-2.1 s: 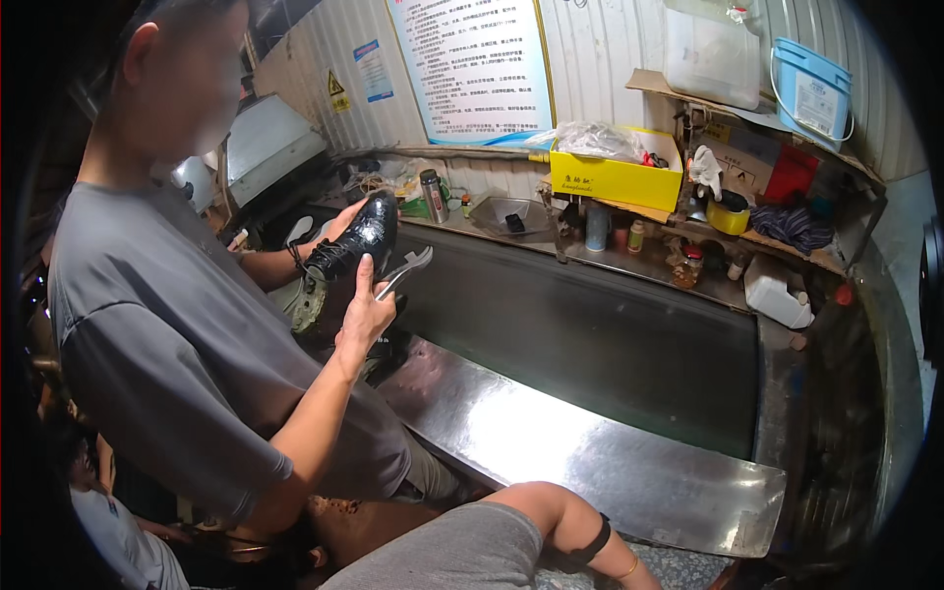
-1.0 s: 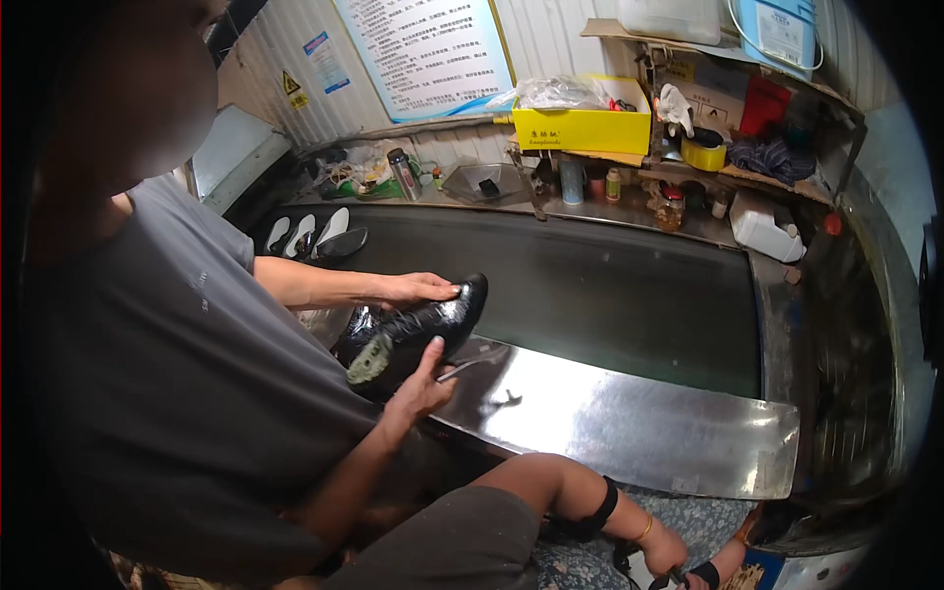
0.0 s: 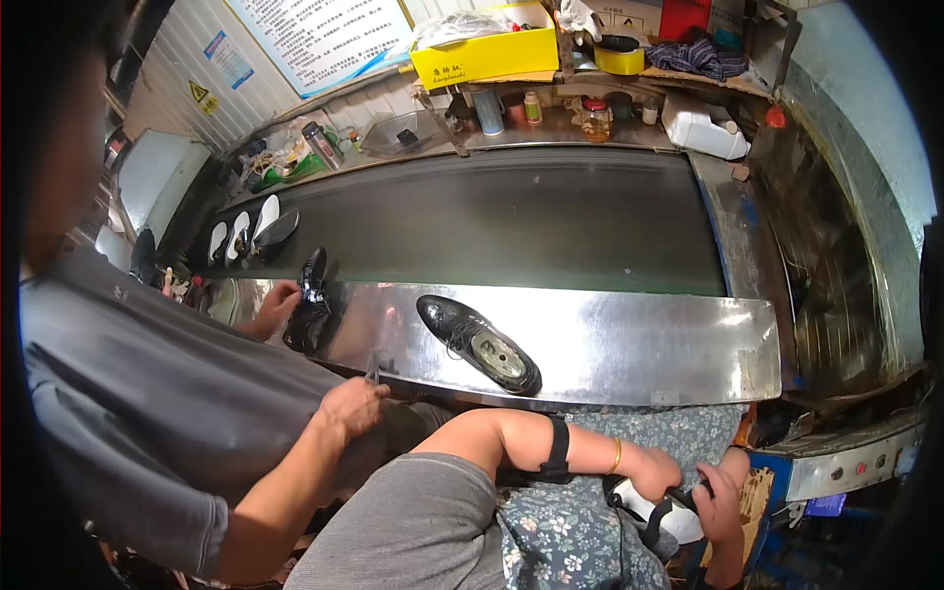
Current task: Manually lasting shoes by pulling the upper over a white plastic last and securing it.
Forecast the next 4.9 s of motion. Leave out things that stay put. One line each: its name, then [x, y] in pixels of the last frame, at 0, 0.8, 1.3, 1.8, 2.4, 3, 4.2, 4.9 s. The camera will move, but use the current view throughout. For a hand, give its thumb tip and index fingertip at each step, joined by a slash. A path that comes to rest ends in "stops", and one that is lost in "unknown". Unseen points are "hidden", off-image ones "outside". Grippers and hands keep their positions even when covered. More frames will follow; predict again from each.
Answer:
metal lasting pliers: [375, 372] [375, 372] [385, 311] [572, 327] outside [687, 536] [688, 527] [649, 532]
black leather shoe on last: [479, 344] [507, 324] [561, 311] stops
black leather shoe on last: [659, 515] [652, 491] [650, 483] [640, 502] [658, 503] [649, 498] [652, 497] [627, 510]
left hand: [658, 504]/[661, 492] [524, 342]/[493, 301] [397, 331]/[379, 326] [657, 356]/[653, 321] [643, 492]/[636, 472] [648, 502]/[657, 477] [654, 498]/[662, 473] [662, 528]/[677, 500]
right hand: [695, 491]/[699, 473] [668, 494]/[679, 480] [678, 491]/[684, 473] [688, 454]/[697, 413] outside/[720, 582] [659, 566]/[662, 564] [659, 566]/[657, 555] [647, 565]/[656, 560]

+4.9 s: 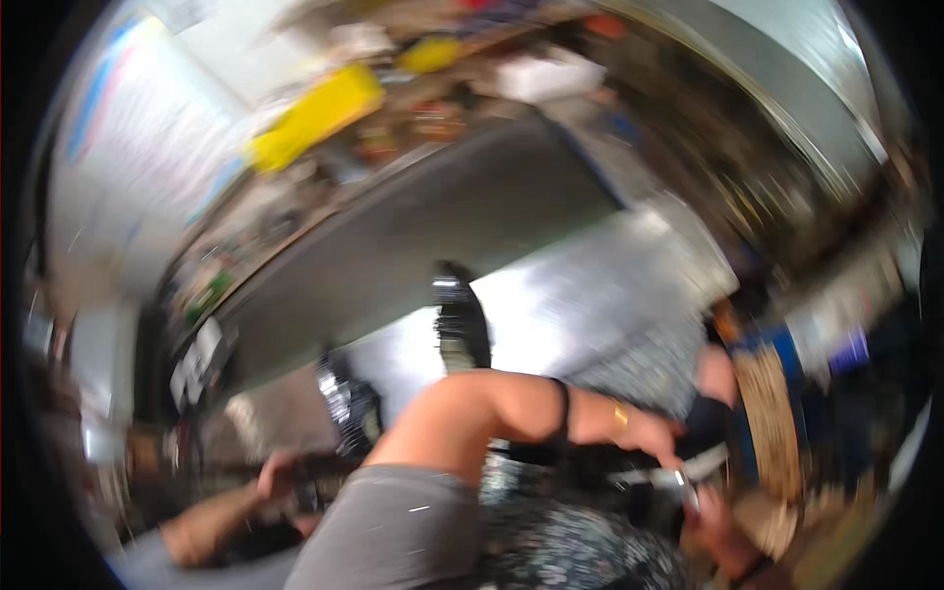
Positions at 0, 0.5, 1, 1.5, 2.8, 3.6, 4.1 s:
metal lasting pliers: [661, 479] [698, 501] [689, 438] [656, 426] [574, 318] stops
black leather shoe on last: [627, 469] [662, 460] [651, 439] [650, 436] [671, 365] [611, 257] [611, 275]
black leather shoe on last: [905, 428] [905, 428] [905, 428] [905, 428] [905, 428] [908, 406] [714, 378]
left hand: [671, 471]/[678, 432] [657, 463]/[678, 420] [651, 451]/[659, 406] [616, 442]/[637, 410] [666, 310]/[647, 274] [611, 254]/[593, 238] [724, 373]/[714, 290]
right hand: [683, 504]/[691, 495] [674, 530]/[684, 535] [688, 466]/[691, 479] [650, 454]/[652, 464] [651, 429]/[680, 383] unknown

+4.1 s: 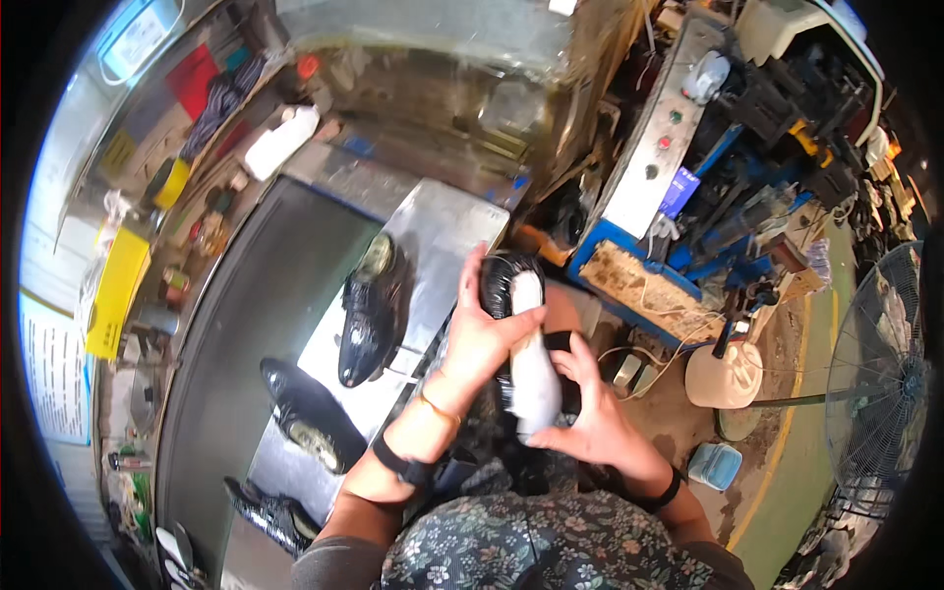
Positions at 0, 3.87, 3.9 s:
left hand: [542, 328]/[493, 254] [254, 474]/[250, 458] [250, 466]/[244, 442]
right hand: [548, 417]/[594, 322] [639, 236]/[637, 217] [602, 263]/[596, 246]

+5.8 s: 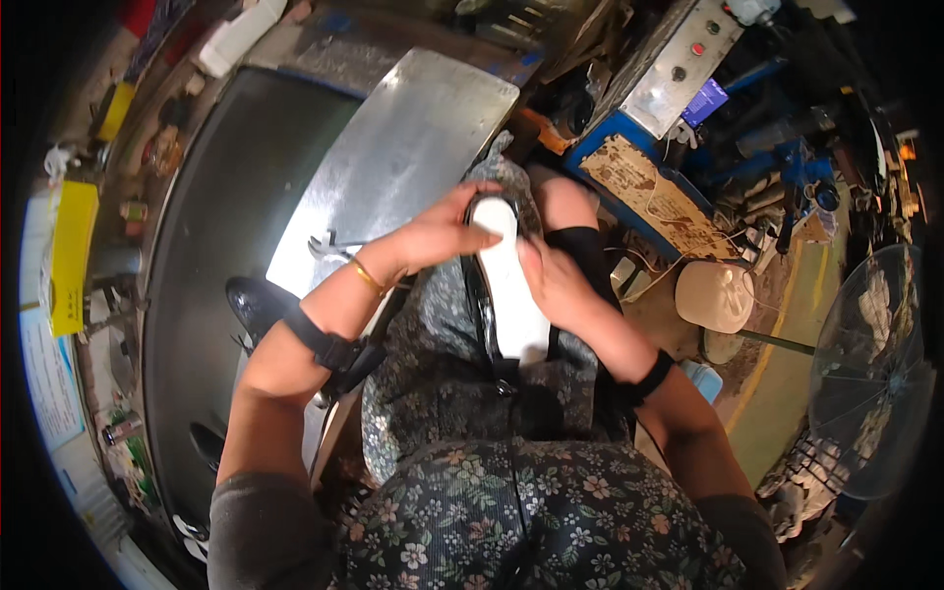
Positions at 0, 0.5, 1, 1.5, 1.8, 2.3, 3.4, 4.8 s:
black leather shoe on last: hidden [857, 189] [857, 189] [857, 189] [857, 189] [857, 189] [528, 370] outside
black leather shoe on last: [507, 280] [492, 275] [473, 277] [488, 279] [479, 283] [384, 234] [335, 229] [881, 191]
left hand: [499, 239]/[504, 192] [439, 253]/[433, 228] [462, 258]/[425, 228] [486, 173]/[470, 200] [474, 269]/[447, 223] [388, 282]/[344, 220] [567, 312]/[544, 262] [416, 292]/[417, 262]
right hand: [516, 261]/[526, 234] [504, 258]/[512, 217] [486, 258]/[508, 214] [514, 166]/[510, 174] [495, 166]/[479, 168] [682, 107]/[672, 95] [600, 366]/[573, 312] [844, 213]/[872, 193]

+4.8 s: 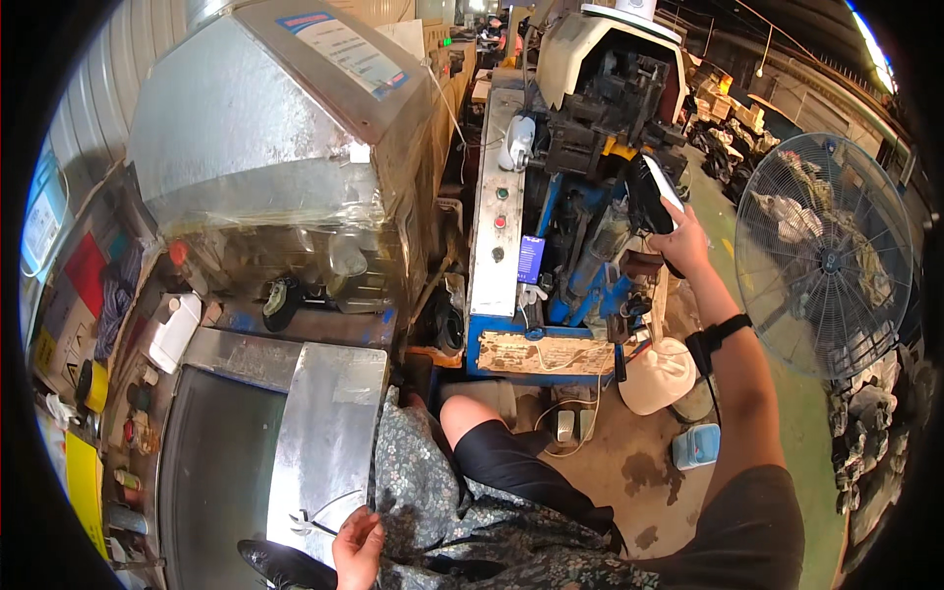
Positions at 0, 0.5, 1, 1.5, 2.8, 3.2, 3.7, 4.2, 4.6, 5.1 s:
black leather shoe on last: outside outside outside outside [401, 505] [403, 501] [427, 511] [433, 495] [412, 496] [427, 519]
left hand: [374, 526]/[366, 507] [420, 525]/[415, 506] [350, 546]/[338, 531] outside [420, 479]/[360, 443] [405, 466]/[369, 433] [409, 475]/[391, 451] [393, 455]/[398, 435] [386, 462]/[376, 472] [338, 481]/[352, 464]
right hand: [654, 242]/[664, 198] [617, 252]/[630, 216] [570, 222]/[568, 199] unknown

